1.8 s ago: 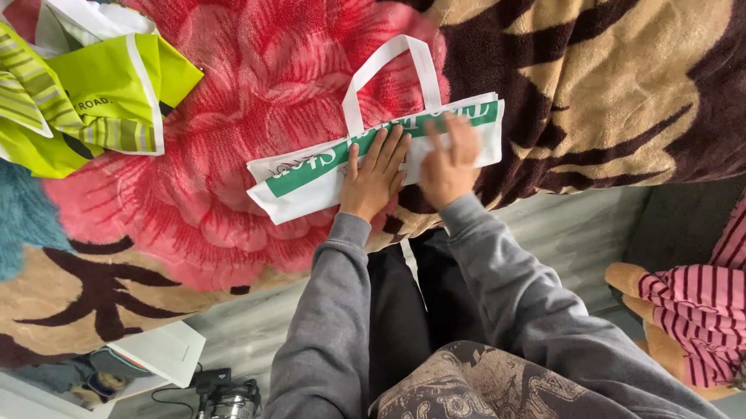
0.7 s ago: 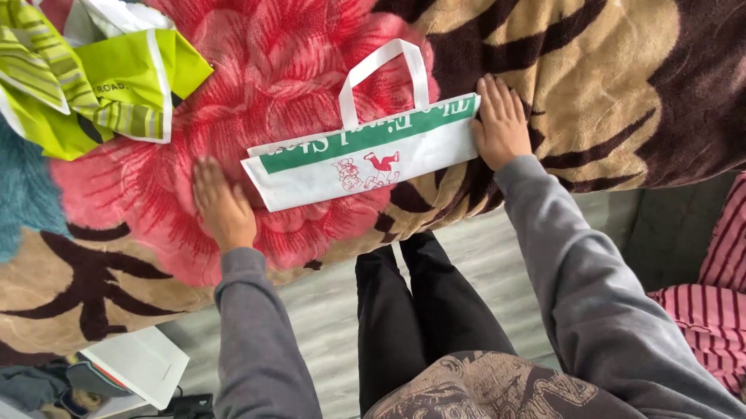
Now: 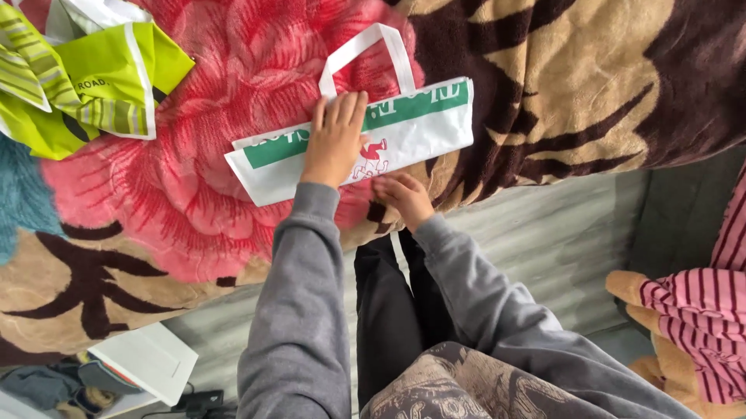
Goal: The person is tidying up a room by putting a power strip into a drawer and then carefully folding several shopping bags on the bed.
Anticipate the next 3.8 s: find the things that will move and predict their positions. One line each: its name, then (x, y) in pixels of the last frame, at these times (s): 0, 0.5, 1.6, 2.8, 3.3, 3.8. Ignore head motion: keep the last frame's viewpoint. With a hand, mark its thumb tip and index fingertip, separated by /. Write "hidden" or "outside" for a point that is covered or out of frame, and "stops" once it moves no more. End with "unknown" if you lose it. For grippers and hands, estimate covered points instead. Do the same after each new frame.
white shopping bag with green and red print: (359, 140) (389, 133) (388, 229) (367, 210) (380, 246) (371, 232)
left hand: (366, 136)/(364, 93) (377, 149)/(373, 137) (342, 191)/(345, 215) (365, 222)/(352, 204) (348, 229)/(346, 215) (351, 236)/(348, 250)
right hand: (385, 180)/(381, 173) (412, 149)/(412, 134) (398, 194)/(398, 127) (390, 205)/(381, 189) (406, 195)/(395, 193) (385, 227)/(378, 163)

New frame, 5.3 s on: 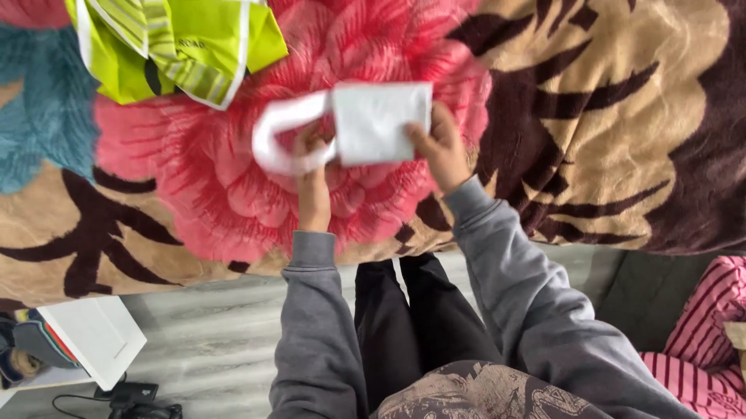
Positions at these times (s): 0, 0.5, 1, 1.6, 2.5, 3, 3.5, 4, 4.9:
white shopping bag with green and red print: (375, 123) (414, 4) outside stops
lime green shopping bag: (173, 47) (173, 47) (170, 40) (298, 251) outside outside outside outside outside
left hand: (325, 142)/(321, 123) (263, 93)/(199, 66) (203, 97)/(197, 76) (300, 380)/(292, 365) outside outside outside outside outside
right hand: (407, 122)/(411, 112) (438, 10)/(455, 18) (462, 130)/(450, 122) (415, 285)/(400, 259) outside outside outside outside outside

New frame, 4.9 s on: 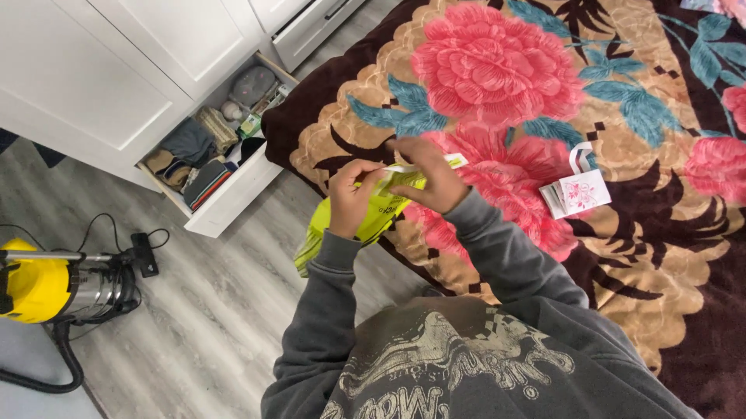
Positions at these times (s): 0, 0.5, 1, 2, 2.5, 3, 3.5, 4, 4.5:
lime green shopping bag: (367, 212) (394, 205) (397, 202) (270, 265) outside outside outside outside outside
left hand: (385, 169)/(383, 171) (304, 227)/(311, 236) (327, 241)/(320, 225) (261, 332)/(261, 327) outside outside outside outside outside
right hand: (385, 190)/(389, 145) (467, 142)/(468, 143) (477, 137)/(479, 140) (248, 191)/(250, 191) (137, 288)/(141, 291) (69, 334)/(79, 337) outside (40, 351)/(30, 349) outside

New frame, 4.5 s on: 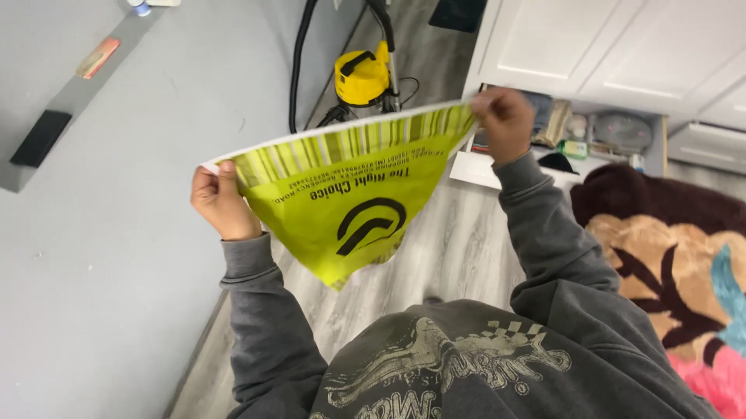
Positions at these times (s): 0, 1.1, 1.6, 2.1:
lime green shopping bag: (356, 196) (445, 304) (524, 313) (547, 329)
left hand: (222, 162)/(222, 169) (474, 225)/(475, 233) (523, 237)/(525, 242) (519, 226)/(534, 226)
right hand: (472, 100)/(480, 94) (528, 287)/(531, 279) (600, 327)/(602, 317) (615, 344)/(613, 330)

